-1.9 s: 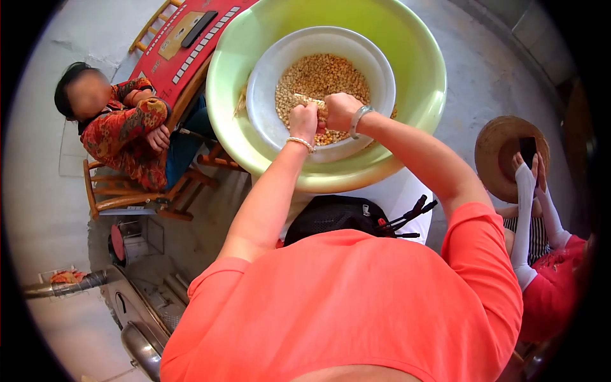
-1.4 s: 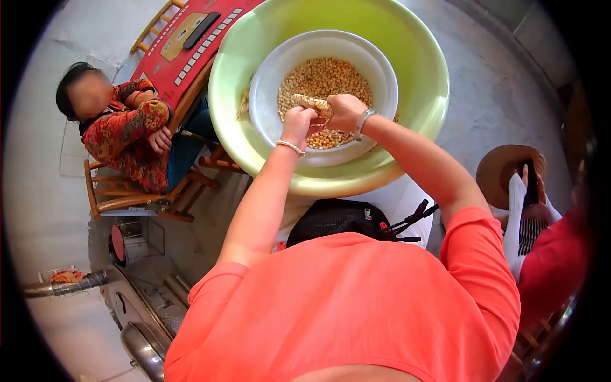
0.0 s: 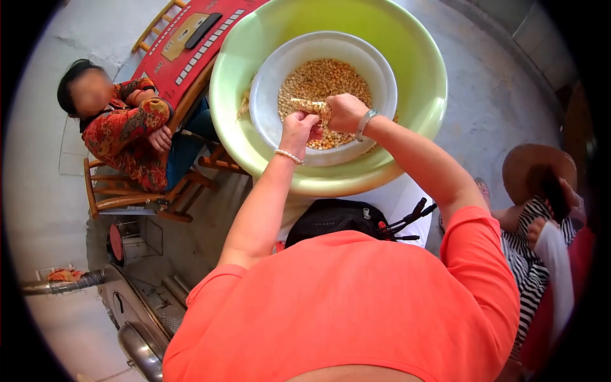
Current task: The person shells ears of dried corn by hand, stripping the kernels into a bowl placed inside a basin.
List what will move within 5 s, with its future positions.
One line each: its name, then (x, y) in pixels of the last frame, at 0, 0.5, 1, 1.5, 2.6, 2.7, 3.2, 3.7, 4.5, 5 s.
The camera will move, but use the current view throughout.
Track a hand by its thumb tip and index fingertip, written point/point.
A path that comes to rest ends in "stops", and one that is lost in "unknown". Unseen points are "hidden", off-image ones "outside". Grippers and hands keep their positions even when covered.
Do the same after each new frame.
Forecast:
left hand: (316, 114)/(319, 116) (314, 116)/(319, 116) (317, 113)/(320, 116) (316, 117)/(320, 117) (315, 121)/(317, 122) (315, 119)/(318, 119) (312, 115)/(316, 114) (313, 113)/(315, 115) (318, 124)/(318, 131) (332, 251)/(388, 186)

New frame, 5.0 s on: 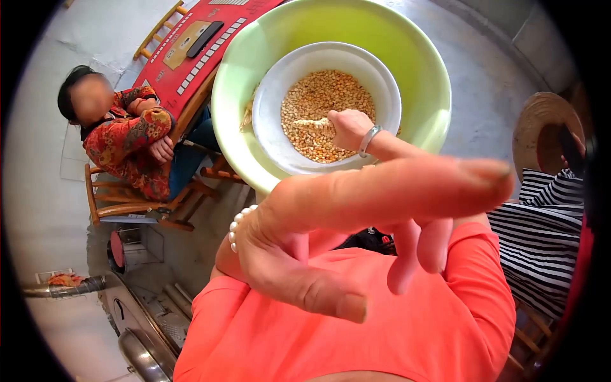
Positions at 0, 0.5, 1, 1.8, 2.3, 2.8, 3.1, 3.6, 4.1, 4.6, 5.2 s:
left hand: (351, 290)/(406, 243) (316, 127)/(319, 137) (320, 122)/(320, 125) (318, 130)/(316, 134) (317, 124)/(321, 129) (321, 127)/(323, 128) (316, 126)/(320, 127) (318, 124)/(320, 129) (320, 124)/(322, 128) (314, 121)/(318, 124) (316, 122)/(320, 126)

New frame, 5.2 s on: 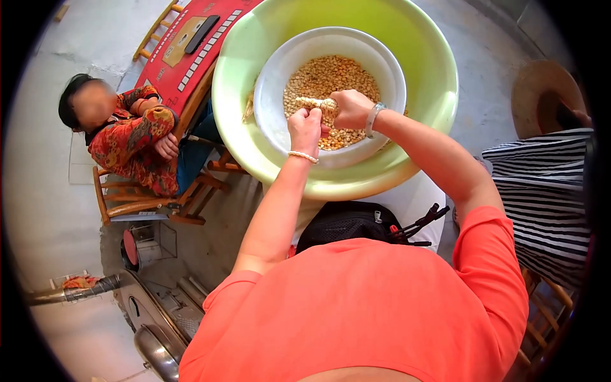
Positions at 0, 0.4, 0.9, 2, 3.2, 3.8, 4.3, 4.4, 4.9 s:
left hand: (318, 109)/(323, 113) (317, 103)/(319, 112) (315, 106)/(316, 121) (315, 108)/(316, 117) (310, 109)/(314, 112) (314, 106)/(318, 116) (309, 112)/(311, 113) (309, 111)/(310, 113) (317, 106)/(318, 119)
right hand: (338, 118)/(339, 112) (334, 121)/(335, 114) (336, 127)/(329, 122) (335, 122)/(333, 117) (334, 125)/(333, 121) (337, 129)/(339, 126) (330, 122)/(326, 114) (334, 120)/(329, 108) (336, 114)/(334, 106)

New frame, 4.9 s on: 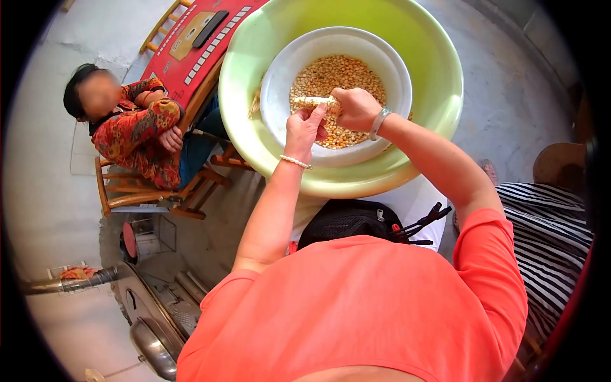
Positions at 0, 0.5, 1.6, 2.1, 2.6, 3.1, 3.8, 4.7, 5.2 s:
ear of dried corn: (318, 102) (318, 109) (319, 107) (320, 110) (320, 111) (324, 88) (319, 107) (377, 66) (371, 82)
left hand: (324, 104)/(324, 116) (325, 110)/(325, 121) (325, 106)/(326, 118) (325, 117)/(328, 116) (328, 108)/(332, 113) (309, 110)/(309, 103) (323, 102)/(325, 119) (308, 95)/(319, 103) (335, 101)/(342, 102)
right hand: (342, 113)/(341, 105) (341, 119)/(338, 110) (344, 116)/(342, 110) (344, 128)/(335, 118) (338, 120)/(339, 110) (341, 105)/(342, 93) (342, 113)/(338, 102) (380, 90)/(387, 89) (379, 110)/(387, 101)

